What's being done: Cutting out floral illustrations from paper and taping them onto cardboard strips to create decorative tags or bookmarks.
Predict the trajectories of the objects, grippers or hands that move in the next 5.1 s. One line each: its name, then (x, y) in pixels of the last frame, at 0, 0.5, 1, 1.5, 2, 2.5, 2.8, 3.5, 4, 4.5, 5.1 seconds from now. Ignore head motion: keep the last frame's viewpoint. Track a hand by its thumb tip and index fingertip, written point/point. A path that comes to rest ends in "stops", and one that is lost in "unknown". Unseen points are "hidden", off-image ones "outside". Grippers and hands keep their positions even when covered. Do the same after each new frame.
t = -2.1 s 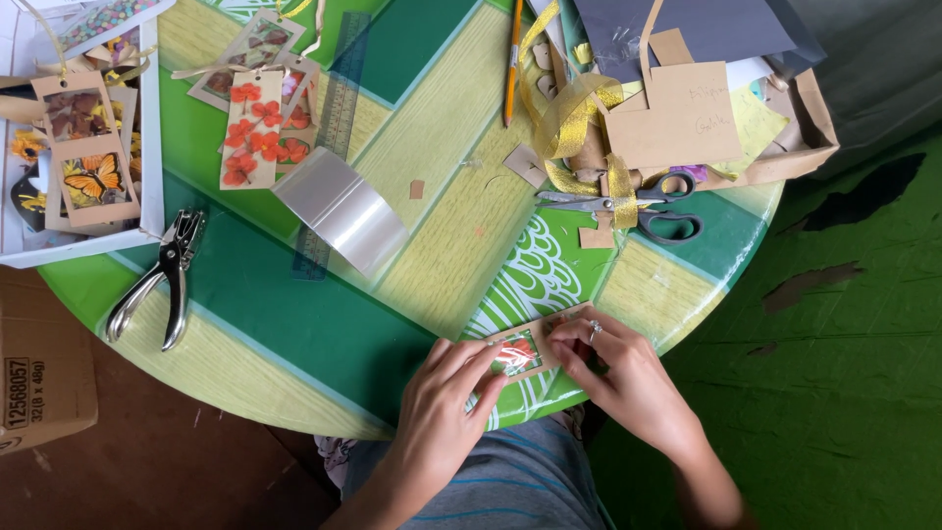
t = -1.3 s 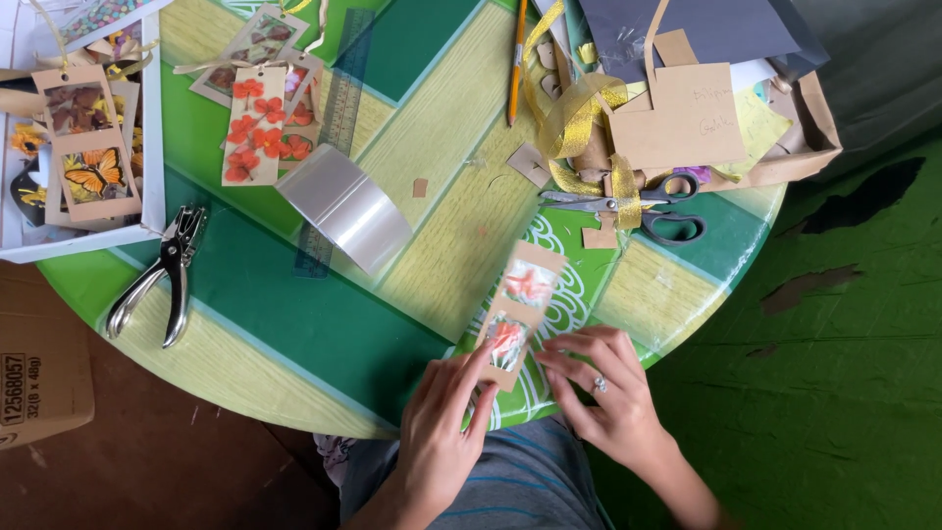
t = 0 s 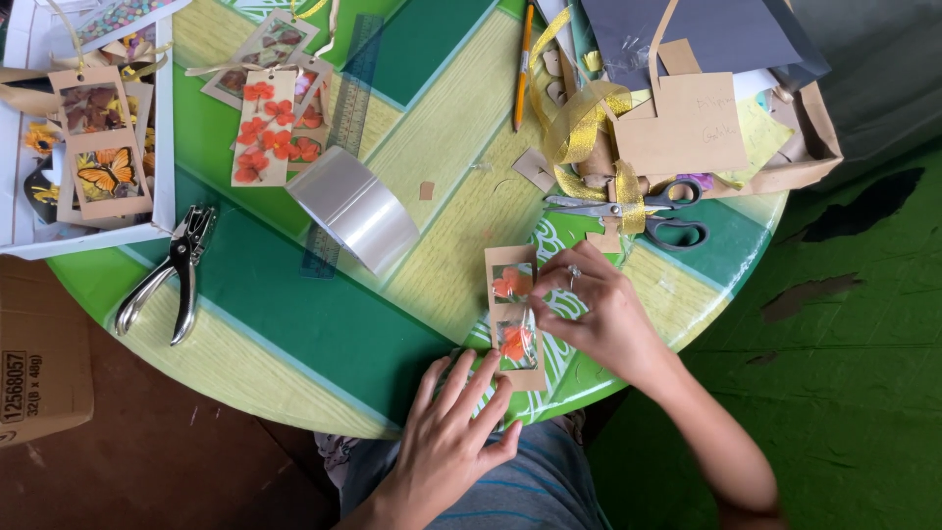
cardboard bookmark with two orange flower windows: (514, 318) (517, 324) (517, 324) (517, 324) (517, 324) (517, 341) (509, 307) (560, 303) (545, 303) (561, 295) (566, 299)
left hand: (516, 417)/(505, 383) (502, 383)/(501, 362) (526, 345)/(534, 346) (535, 352)/(522, 370) (528, 350)/(533, 337) (523, 335)/(507, 237) (493, 284)/(465, 199) (523, 307)/(523, 279) (539, 313)/(546, 278) (536, 320)/(563, 266) (575, 348)/(572, 278)
right hand: (526, 305)/(530, 295) (566, 276)/(567, 273) (563, 407)/(559, 388) (575, 402)/(593, 362) (557, 350)/(554, 342) (587, 336)/(582, 328) (592, 338)/(585, 330) (585, 363)/(638, 348) (570, 384)/(565, 348) (576, 374)/(584, 328) (581, 371)/(587, 327)

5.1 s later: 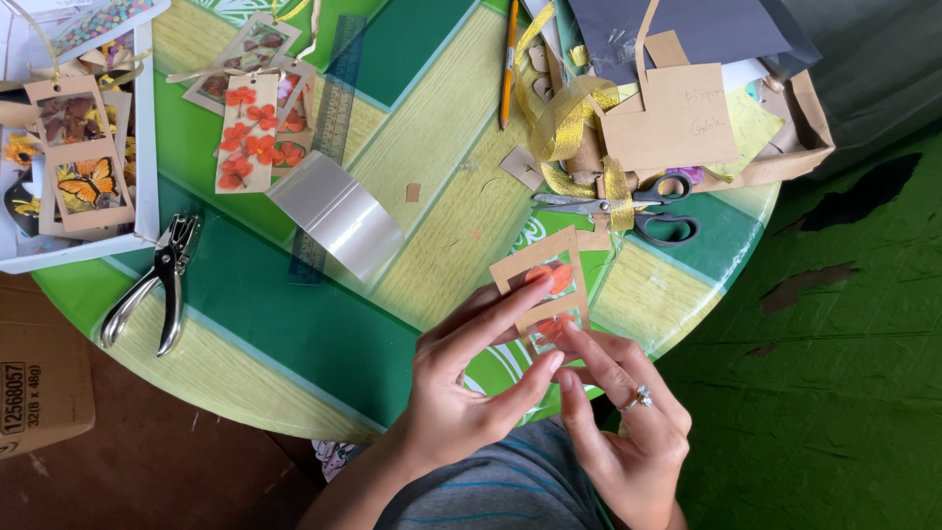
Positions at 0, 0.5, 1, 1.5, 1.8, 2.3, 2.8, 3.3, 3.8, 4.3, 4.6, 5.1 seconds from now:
cardboard bookmark with two orange flower windows: (546, 302) (547, 303) (547, 305) (542, 302) (530, 294) (544, 305) (544, 308) (546, 311) (544, 312) (495, 335) (495, 290) (538, 314)
left hand: (556, 351)/(549, 281) (539, 332)/(550, 278) (537, 328)/(550, 277) (533, 328)/(540, 274) (513, 320)/(522, 264) (520, 346)/(535, 275) (545, 341)/(543, 279) (536, 331)/(543, 281) (558, 344)/(544, 285) (527, 341)/(529, 323) (497, 311)/(493, 271) (527, 315)/(556, 269)
right hand: (565, 374)/(569, 329) (565, 377)/(568, 330) (567, 373)/(568, 327) (564, 377)/(568, 330) (569, 381)/(573, 341) (566, 380)/(570, 337) (564, 378)/(573, 336) (565, 377)/(568, 338) (564, 375)/(570, 333) (587, 362)/(618, 320) (605, 337)/(607, 316) (576, 318)/(575, 354)

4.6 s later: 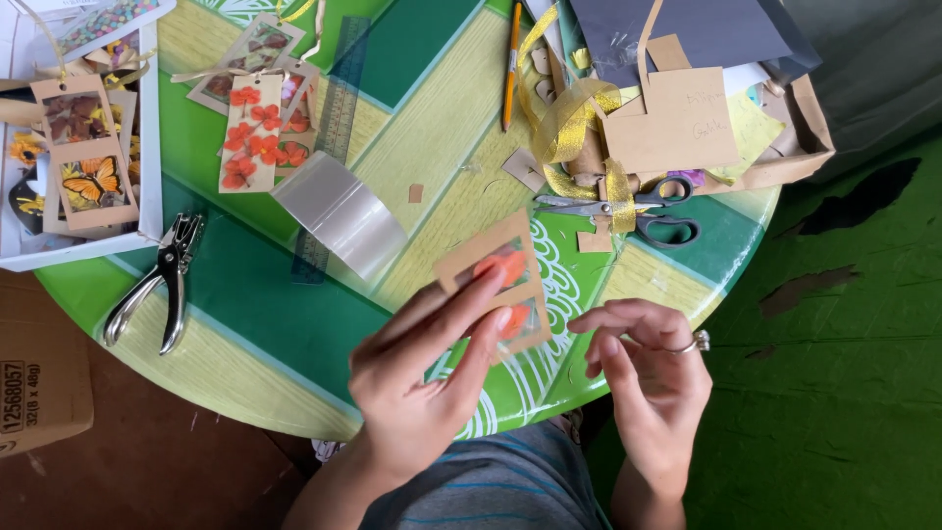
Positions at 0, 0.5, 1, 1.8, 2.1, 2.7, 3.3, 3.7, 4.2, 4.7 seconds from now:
cardboard bookmark with two orange flower windows: (500, 290) (541, 315) (556, 304) (550, 298) (554, 293) (562, 289) (558, 270) (568, 269) (554, 268) (551, 268)
left hand: (501, 312)/(498, 271) (530, 316)/(560, 270) (536, 335)/(534, 354) (525, 324)/(517, 357) (540, 343)/(510, 359) (531, 343)/(514, 364) (535, 341)/(504, 364) (520, 350)/(518, 368) (530, 345)/(534, 363) (518, 336)/(480, 378)
right hand: (608, 338)/(610, 317) (579, 319)/(578, 355) (581, 317)/(589, 360) (560, 331)/(546, 331) (562, 327)/(548, 331) (571, 335)/(551, 333) (566, 327)/(564, 340) (571, 328)/(568, 337) (617, 321)/(559, 335) (607, 343)/(602, 313)

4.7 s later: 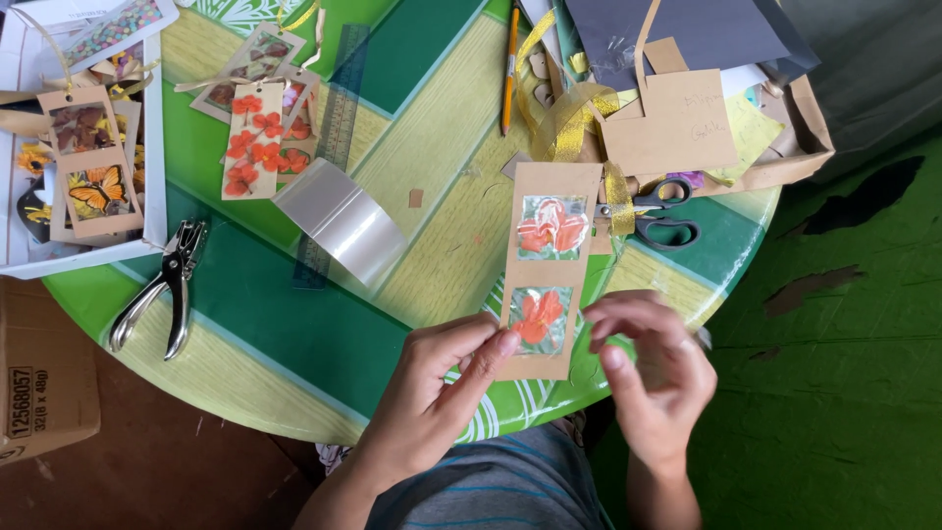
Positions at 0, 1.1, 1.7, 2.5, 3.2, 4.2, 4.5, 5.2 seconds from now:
cardboard bookmark with two orange flower windows: (546, 271) (567, 288) (560, 281) (583, 302) (578, 302) (585, 287) (584, 285) (566, 280)
left hand: (514, 338)/(477, 380) (528, 358)/(492, 394) (529, 354)/(513, 275) (520, 379)/(551, 348) (505, 379)/(536, 352) (524, 373)/(550, 338) (526, 371)/(550, 335) (515, 369)/(537, 330)
right hand: (604, 345)/(598, 315) (583, 365)/(593, 368) (576, 375)/(591, 368) (598, 393)/(608, 387) (702, 218)/(692, 168) (578, 391)/(634, 376) (584, 383)/(632, 378) (654, 303)/(652, 286)

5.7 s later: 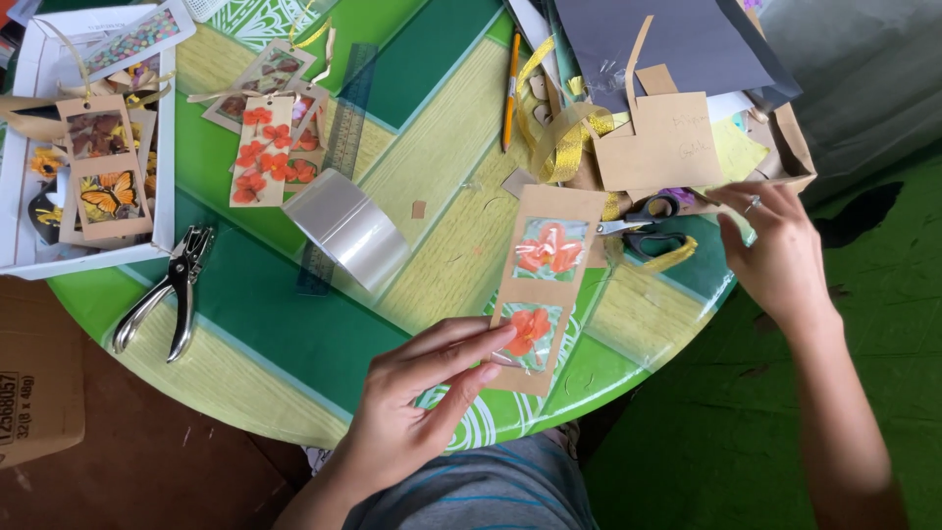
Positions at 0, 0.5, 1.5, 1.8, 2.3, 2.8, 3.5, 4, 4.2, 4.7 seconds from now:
cardboard bookmark with two orange flower windows: (539, 289) (559, 297) (572, 293) (608, 334) (621, 377) (637, 356) (643, 346) (652, 350) (638, 321) (518, 244)
black-handled scissors: (630, 227) (657, 218) (642, 482) (605, 468) (615, 470) (627, 467) (628, 461) (634, 462) (636, 458) (686, 315)
left hand: (491, 370)/(515, 331) (494, 377)/(528, 339) (467, 364)/(519, 330) (470, 384)/(525, 366) (471, 403)/(541, 392) (495, 406)/(563, 374) (504, 388)/(570, 364) (513, 406)/(567, 369) (511, 393)/(566, 348) (537, 406)/(517, 301)
right hand: (723, 220)/(701, 193) (682, 226)/(678, 206) (638, 503)/(616, 500) (664, 504)/(636, 500) (649, 522)/(642, 490) (692, 513)/(662, 475) (694, 506)/(668, 492) (700, 508)/(666, 481) (701, 507)/(667, 474) (614, 389)/(615, 359)

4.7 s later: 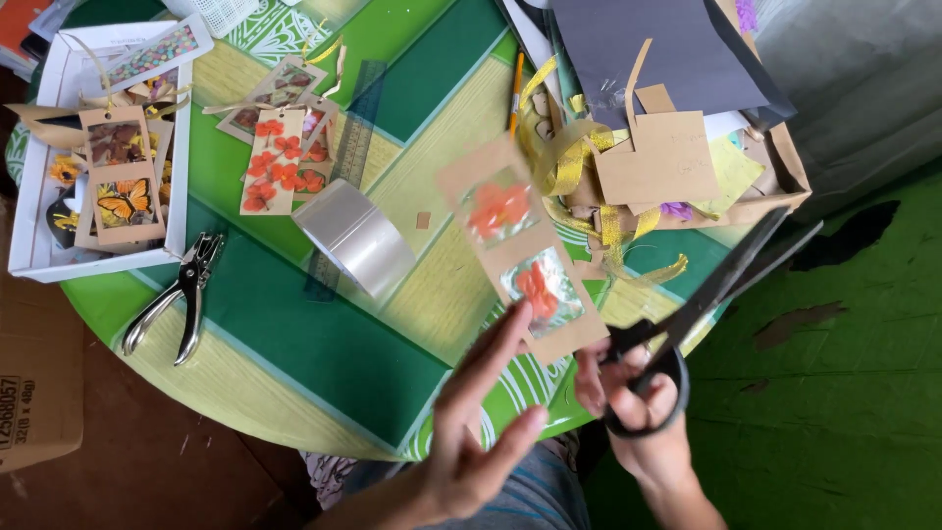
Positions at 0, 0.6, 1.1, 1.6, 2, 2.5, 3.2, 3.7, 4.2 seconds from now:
cardboard bookmark with two orange flower windows: (521, 252) (492, 313) (511, 380) (524, 369) (532, 391) (522, 380) (528, 374) (517, 391) (523, 415)
black-handled scissors: (683, 321) (595, 277) (671, 248) (577, 323) (581, 316) (571, 345) (629, 388) (569, 304) (619, 291)
left hand: (539, 407)/(520, 305) (471, 376)/(464, 353) (525, 346)/(526, 272) (532, 345)/(545, 307) (538, 351)/(551, 315) (522, 348)/(536, 316) (520, 357)/(501, 311) (492, 352)/(494, 321) (499, 365)/(507, 319)
right hand: (613, 394)/(614, 366) (568, 329)/(574, 328) (595, 294)/(593, 291) (555, 333)/(562, 307) (555, 334)/(560, 332) (561, 345)/(566, 314) (594, 363)/(603, 366) (585, 345)/(595, 327) (593, 336)/(588, 332)

